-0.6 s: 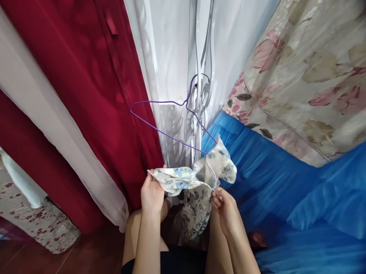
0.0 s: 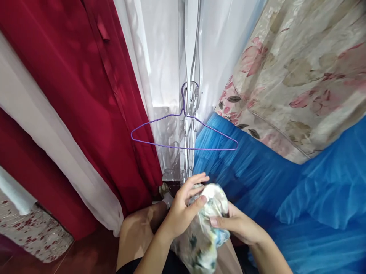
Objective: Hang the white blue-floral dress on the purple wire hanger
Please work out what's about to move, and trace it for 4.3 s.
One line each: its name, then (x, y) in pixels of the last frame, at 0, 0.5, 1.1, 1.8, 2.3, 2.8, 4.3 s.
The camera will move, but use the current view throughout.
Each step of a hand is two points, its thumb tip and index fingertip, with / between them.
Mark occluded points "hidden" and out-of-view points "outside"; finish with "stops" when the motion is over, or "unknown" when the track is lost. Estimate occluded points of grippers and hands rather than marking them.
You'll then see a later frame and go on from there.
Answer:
white blue-floral dress: (203, 227) (215, 184) (184, 168) (191, 163) (148, 224) (195, 181) (200, 177)
purple wire hanger: (184, 123) (184, 123) (182, 121) (168, 114) (139, 164) (214, 110) (202, 124)
left hand: (206, 197)/(206, 175) (191, 191)/(183, 199) (129, 146)/(132, 143) (155, 123)/(150, 129) (177, 130)/(181, 151) (147, 155)/(160, 152) (199, 214)/(191, 205)
right hand: (211, 215)/(198, 200) (243, 122)/(241, 127) (213, 133)/(211, 133) (240, 114)/(227, 119) (206, 168)/(201, 167) unknown

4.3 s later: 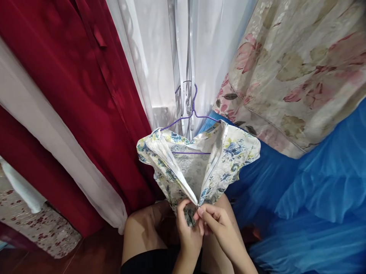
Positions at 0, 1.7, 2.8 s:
white blue-floral dress: (197, 175) (195, 178) (219, 237)
right hand: (199, 208)/(195, 223) (213, 177)/(207, 183) (237, 262)/(215, 240)

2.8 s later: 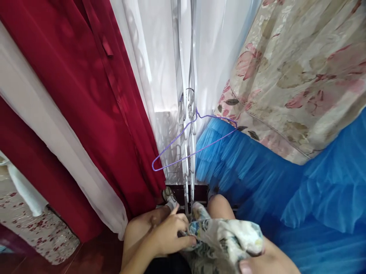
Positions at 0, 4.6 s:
white blue-floral dress: (223, 245) (179, 186)
left hand: (198, 241)/(191, 244) (169, 210)/(167, 197)
right hand: (242, 272)/(219, 248) (192, 200)/(194, 208)

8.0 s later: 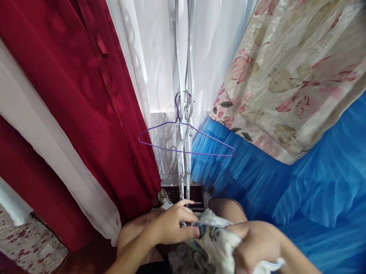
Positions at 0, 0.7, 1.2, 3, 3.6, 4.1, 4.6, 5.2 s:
white blue-floral dress: (212, 245) (181, 189) (180, 173) (184, 175) (189, 189) (190, 191) (192, 194) (197, 187)
purple wire hanger: (182, 129) (182, 129) (178, 129) (209, 108) (198, 136) stops
left hand: (200, 231)/(196, 235) (133, 170)/(136, 173) (134, 133)/(135, 129) (146, 174)/(161, 167) (175, 213)/(172, 207) unknown
right hand: outside/(241, 268) (206, 133)/(207, 135) (209, 136)/(201, 132) (236, 143)/(243, 120) unknown

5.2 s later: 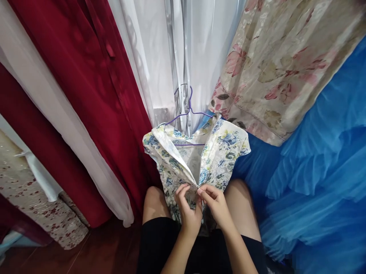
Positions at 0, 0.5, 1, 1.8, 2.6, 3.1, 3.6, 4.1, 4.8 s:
white blue-floral dress: (194, 169) (189, 167) (193, 173) (189, 157) (218, 191) (212, 226) (222, 228) (183, 169) (194, 174)
left hand: (193, 196)/(187, 189) (197, 201)/(200, 203) (192, 156)/(195, 145) (131, 123)/(133, 126) (203, 181)/(206, 181) (203, 201)/(216, 203) (187, 244)/(180, 227) (142, 140)/(148, 143) (161, 129)/(160, 127)
right hand: (198, 191)/(199, 200) (198, 151)/(204, 159) (202, 123)/(205, 132) (195, 157)/(201, 164) (225, 181)/(220, 183) (221, 212)/(206, 216) (249, 242)/(257, 228) (207, 138)/(205, 135) (227, 138)/(231, 119)

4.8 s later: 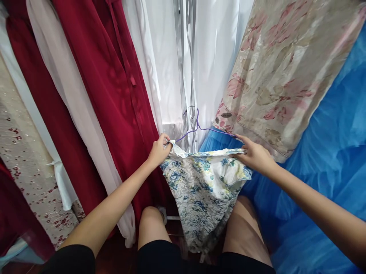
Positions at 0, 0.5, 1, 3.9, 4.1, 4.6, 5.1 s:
white blue-floral dress: (201, 186) (202, 185) (197, 191) (184, 184) (183, 186) (188, 179) (190, 180)
purple wire hanger: (198, 134) (196, 133) (190, 136) stops
left hand: (172, 143)/(171, 141) (173, 143)/(175, 142) (155, 154)/(155, 151) (172, 190)/(172, 185) (157, 194)/(153, 191) (200, 205)/(200, 207) (193, 210)/(195, 213)

